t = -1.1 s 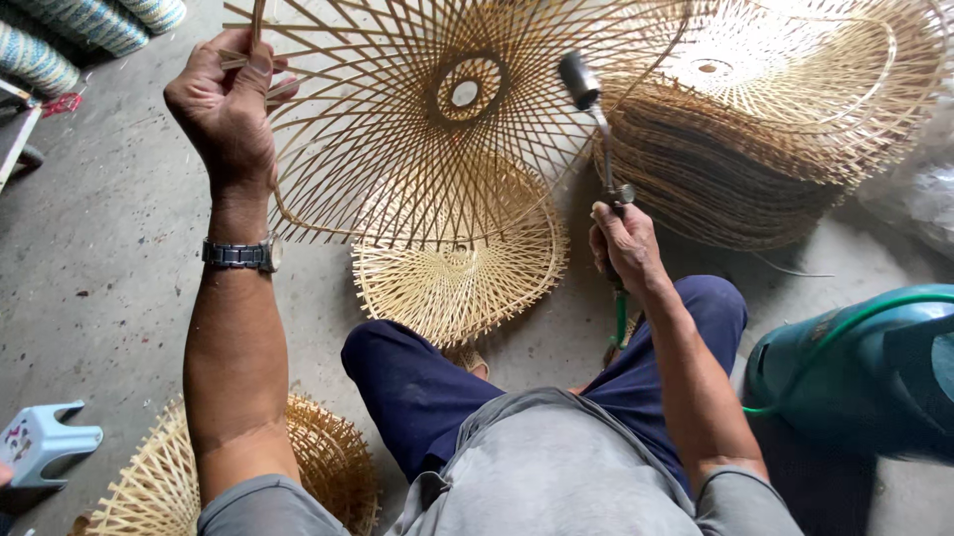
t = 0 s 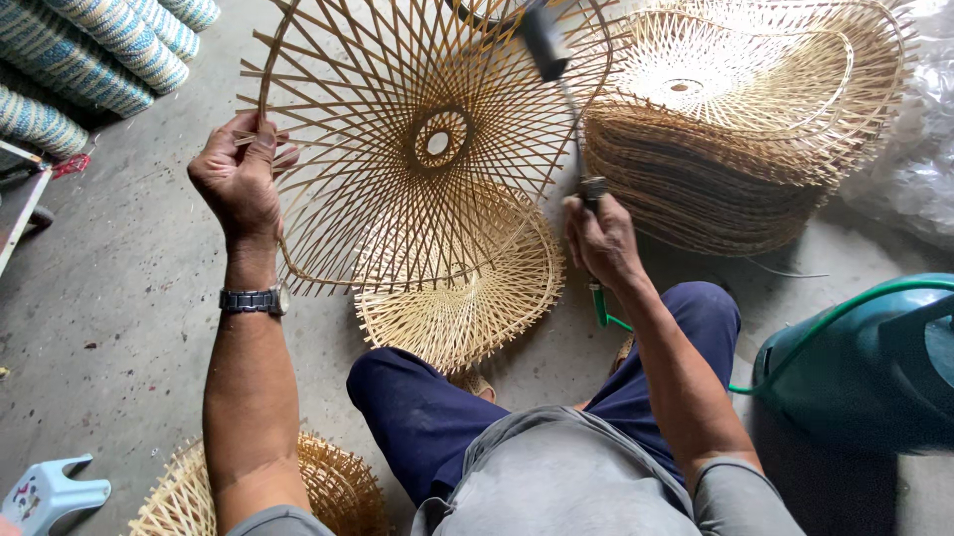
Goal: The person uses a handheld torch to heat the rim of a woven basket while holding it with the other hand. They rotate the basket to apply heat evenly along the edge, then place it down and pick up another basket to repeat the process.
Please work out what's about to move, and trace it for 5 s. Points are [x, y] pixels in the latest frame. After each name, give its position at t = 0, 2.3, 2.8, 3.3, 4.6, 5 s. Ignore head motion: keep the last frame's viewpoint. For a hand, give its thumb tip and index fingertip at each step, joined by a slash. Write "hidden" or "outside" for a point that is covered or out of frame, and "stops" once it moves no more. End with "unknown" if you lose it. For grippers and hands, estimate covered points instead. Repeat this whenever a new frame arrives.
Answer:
handheld gas torch with green hose: [578, 141] [482, 246] [459, 253] [489, 224] [538, 252] [581, 245]
open-weave round bamboo basket: [438, 141] hidden hidden [477, 93] hidden [431, 116]
right hand: [569, 206]/[570, 220] [492, 281]/[498, 292] [487, 289]/[487, 294] [513, 259]/[514, 266] [540, 286]/[547, 299] [572, 272]/[576, 290]

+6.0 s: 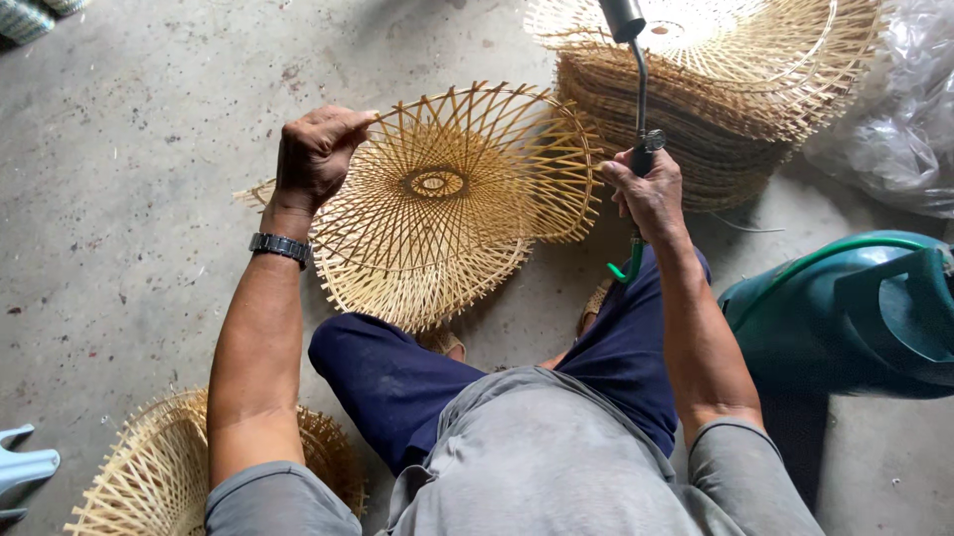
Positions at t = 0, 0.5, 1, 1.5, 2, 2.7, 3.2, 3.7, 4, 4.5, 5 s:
handheld gas torch with green hose: [641, 119] [579, 141] [521, 174] [550, 170] [514, 146] [565, 154] [620, 183] [535, 160] [526, 133] [553, 133] [575, 145]
open-weave round bamboo basket: [435, 183] [429, 191] [465, 170] [489, 162] [478, 180] [444, 161] [432, 167] [415, 174] [419, 179] [409, 197] [407, 206]
left hand: [367, 130]/[372, 114] [335, 131]/[329, 110] [512, 207]/[507, 190] [508, 202]/[508, 181] [477, 211]/[472, 183] [397, 137]/[400, 136] unknown
right hand: [607, 165]/[619, 162] [564, 203]/[580, 195] [508, 231]/[520, 225] [524, 224]/[533, 219] [490, 195]/[501, 188] [543, 212]/[548, 209] [587, 234]/[596, 228] [531, 207]/[531, 215] [530, 186]/[533, 198] [558, 188]/[565, 202] [577, 183]/[584, 205]

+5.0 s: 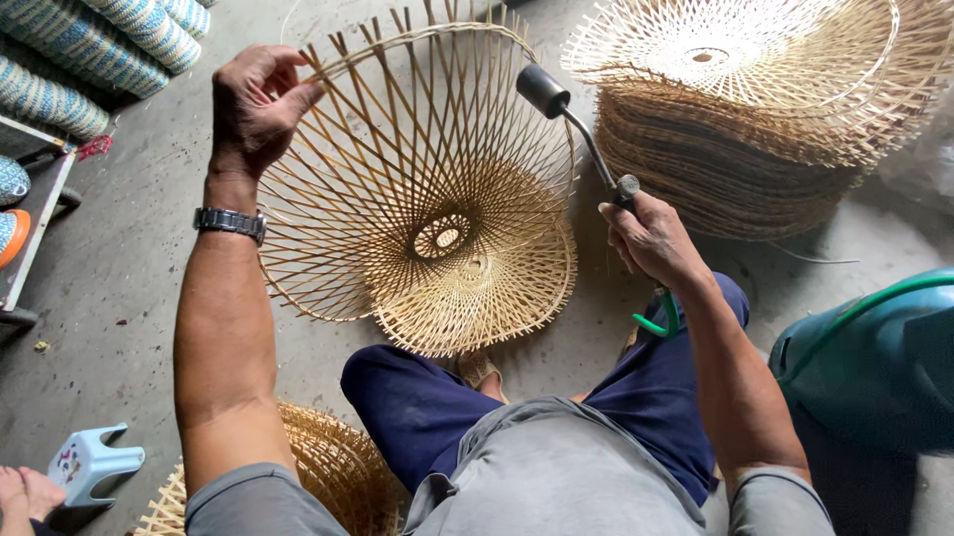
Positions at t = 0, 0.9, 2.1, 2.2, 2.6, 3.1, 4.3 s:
handheld gas torch with green hose: [602, 167] [593, 169] [591, 152] [562, 153] [584, 168] [570, 144] [579, 186]
open-weave round bamboo basket: [441, 226] [414, 222] [407, 207] [422, 208] [426, 196] [424, 190] [390, 178]
left hand: [321, 81]/[307, 65] [182, 91]/[158, 56] [122, 71]/[87, 41] [158, 71]/[123, 39] [165, 63]/[131, 34] [169, 72]/[134, 39] [39, 126]/[59, 141]
right hand: [604, 204]/[613, 225] [603, 206]/[612, 232] [586, 183]/[592, 206] [571, 192]/[573, 210] [587, 204]/[596, 225] [581, 179]/[583, 194] [590, 219]/[599, 241]

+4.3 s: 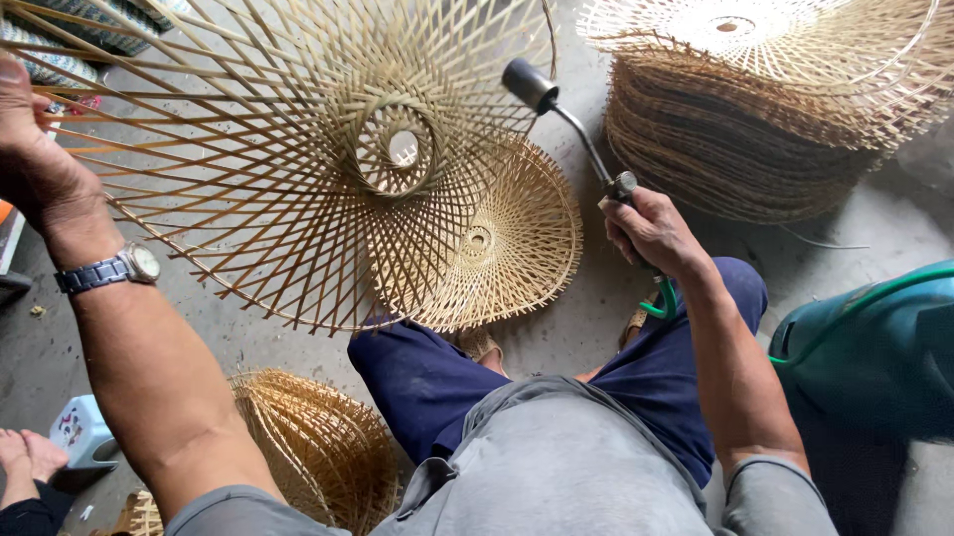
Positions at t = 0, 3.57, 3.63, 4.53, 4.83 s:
handheld gas torch with green hose: [598, 161] [539, 227] [542, 222] [553, 193] [554, 173]
open-weave round bamboo basket: [395, 146] hidden [317, 115] [379, 110] [399, 119]
right hand: [608, 197]/[615, 221] [563, 261]/[576, 273] [563, 257]/[572, 269] [570, 231]/[575, 244] [568, 212]/[578, 230]

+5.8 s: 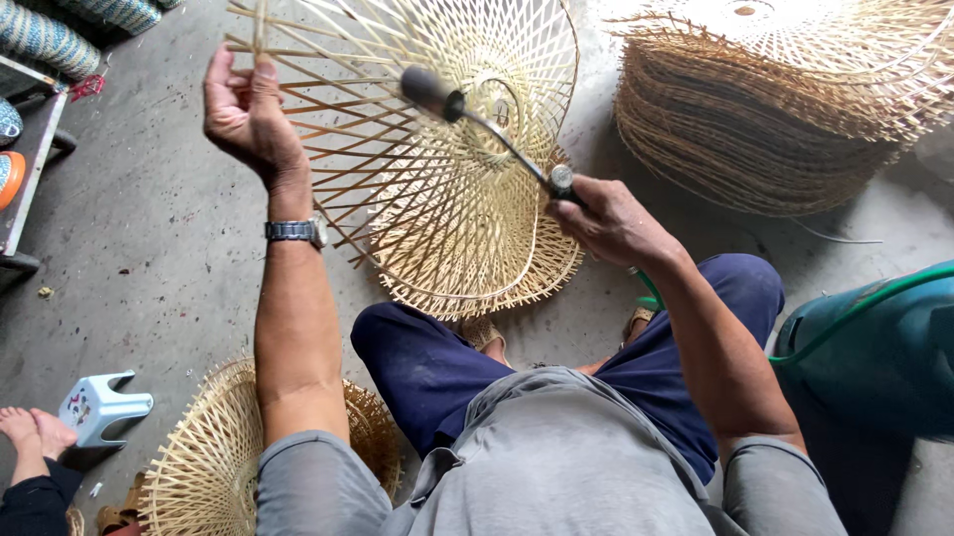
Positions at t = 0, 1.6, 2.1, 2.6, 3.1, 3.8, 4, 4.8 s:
handheld gas torch with green hose: [529, 161] [532, 254] [574, 249] [569, 217] [576, 198] [545, 226] [550, 222] [552, 192]
open-weave round bamboo basket: [480, 119] hidden hidden [380, 111] [420, 98] [452, 113] [449, 108] [458, 119]
right hand: [555, 202]/[560, 209] [567, 291]/[581, 295] [600, 288]/[616, 299] [586, 256]/[602, 268] [601, 247]/[598, 256] [578, 265]/[589, 271] [579, 265]/[586, 271] [585, 233]/[593, 244]

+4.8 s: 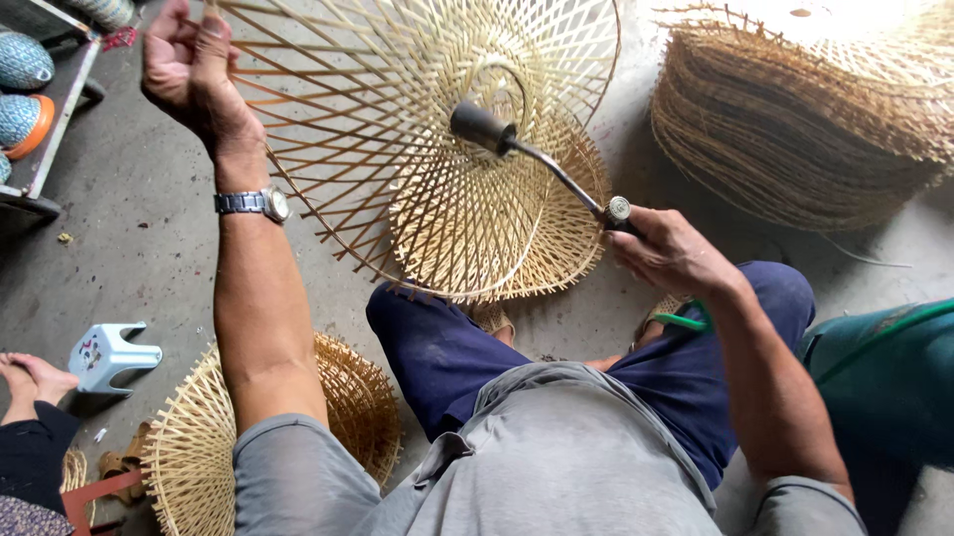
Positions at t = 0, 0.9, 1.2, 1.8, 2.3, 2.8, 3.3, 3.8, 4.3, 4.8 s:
handheld gas torch with green hose: [578, 189] [623, 196] [598, 201] [589, 172] [633, 158] [611, 173] [617, 175] [615, 170] [612, 181] [621, 182]
open-weave round bamboo basket: [489, 104] [471, 86] [455, 61] [361, 70] [212, 177] [292, 230] [362, 276] [362, 276] [358, 264] [331, 241]
left hand: [212, 20]/[190, 8] [162, 37]/[140, 29] [155, 54]/[134, 45] [94, 147]/[79, 146] outside unknown
right hand: [608, 234]/[614, 247] [635, 244]/[629, 253] [618, 249]/[610, 257] [608, 226]/[603, 233] [635, 200]/[641, 217] [622, 215]/[631, 227] [627, 215]/[629, 222] [624, 213]/[625, 215] [621, 223]/[622, 225] [625, 224]/[626, 229]

